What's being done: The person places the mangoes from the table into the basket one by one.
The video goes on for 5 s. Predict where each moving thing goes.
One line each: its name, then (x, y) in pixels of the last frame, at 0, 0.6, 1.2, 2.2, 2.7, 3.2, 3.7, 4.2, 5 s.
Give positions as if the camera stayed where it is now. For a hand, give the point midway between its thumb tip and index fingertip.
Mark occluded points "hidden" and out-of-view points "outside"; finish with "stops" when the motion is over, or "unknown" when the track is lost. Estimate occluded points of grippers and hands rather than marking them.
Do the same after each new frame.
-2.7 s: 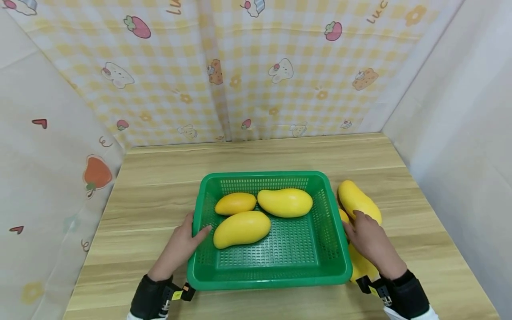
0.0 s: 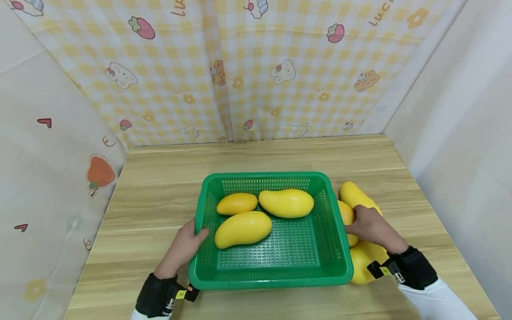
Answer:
small orange-yellow mango: (347, 221) (359, 208) (355, 201) (296, 256) (296, 256) (275, 240) (273, 241) (276, 245) (291, 248)
right hand: (343, 227) (362, 214) (357, 205) (319, 206) (306, 219) (280, 236) (275, 244) (277, 247) (286, 242)

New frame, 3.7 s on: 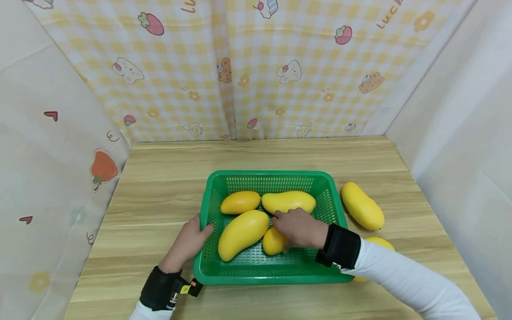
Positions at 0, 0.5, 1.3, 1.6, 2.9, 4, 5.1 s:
small orange-yellow mango: (277, 239) (279, 243) (295, 246) (294, 246) (290, 241) (290, 229) (290, 229)
right hand: (278, 242) (279, 246) (289, 241) (284, 245) (285, 251) (249, 234) (261, 219)

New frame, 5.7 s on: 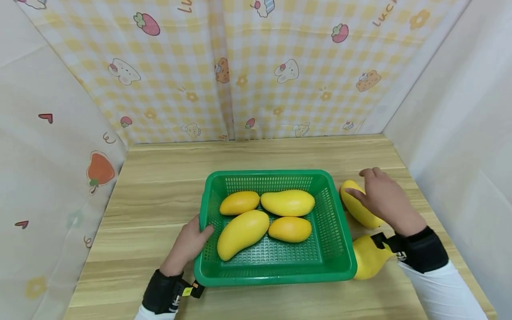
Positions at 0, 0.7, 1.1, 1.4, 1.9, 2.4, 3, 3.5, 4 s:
large plump yellow mango: (370, 256) (370, 256) (368, 255) (366, 250) (359, 249) (357, 247) (362, 233) (370, 214) (356, 216)
right hand: (353, 186) (369, 241) (368, 256) (362, 253) (354, 253) (348, 250) (367, 235) (377, 215) (356, 213)

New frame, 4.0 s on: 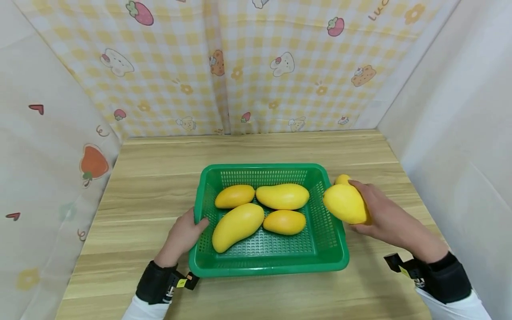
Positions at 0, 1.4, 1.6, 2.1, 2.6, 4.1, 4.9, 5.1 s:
large plump yellow mango: (346, 204) (265, 235) (259, 239) (245, 246) (239, 247) (242, 248) (243, 245) (245, 245)
right hand: (349, 206) (263, 236) (258, 239) (244, 246) (236, 247) (225, 253) (234, 245) (254, 228)

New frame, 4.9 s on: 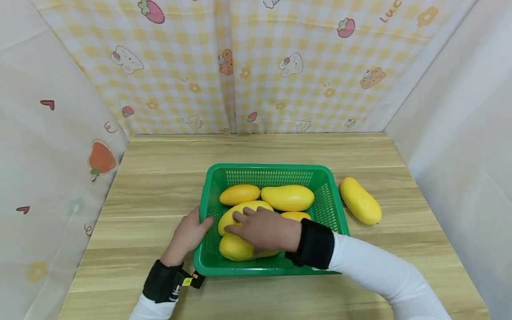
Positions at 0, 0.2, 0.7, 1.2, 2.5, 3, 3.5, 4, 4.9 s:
long yellow mango: (360, 200) (360, 200) (360, 200) (360, 200) (358, 199) (363, 182) (342, 177) (311, 198) (299, 241)
right hand: (238, 245) (258, 228) (309, 192) (349, 183) (355, 202) (364, 185) (346, 183) (313, 203) (303, 238)

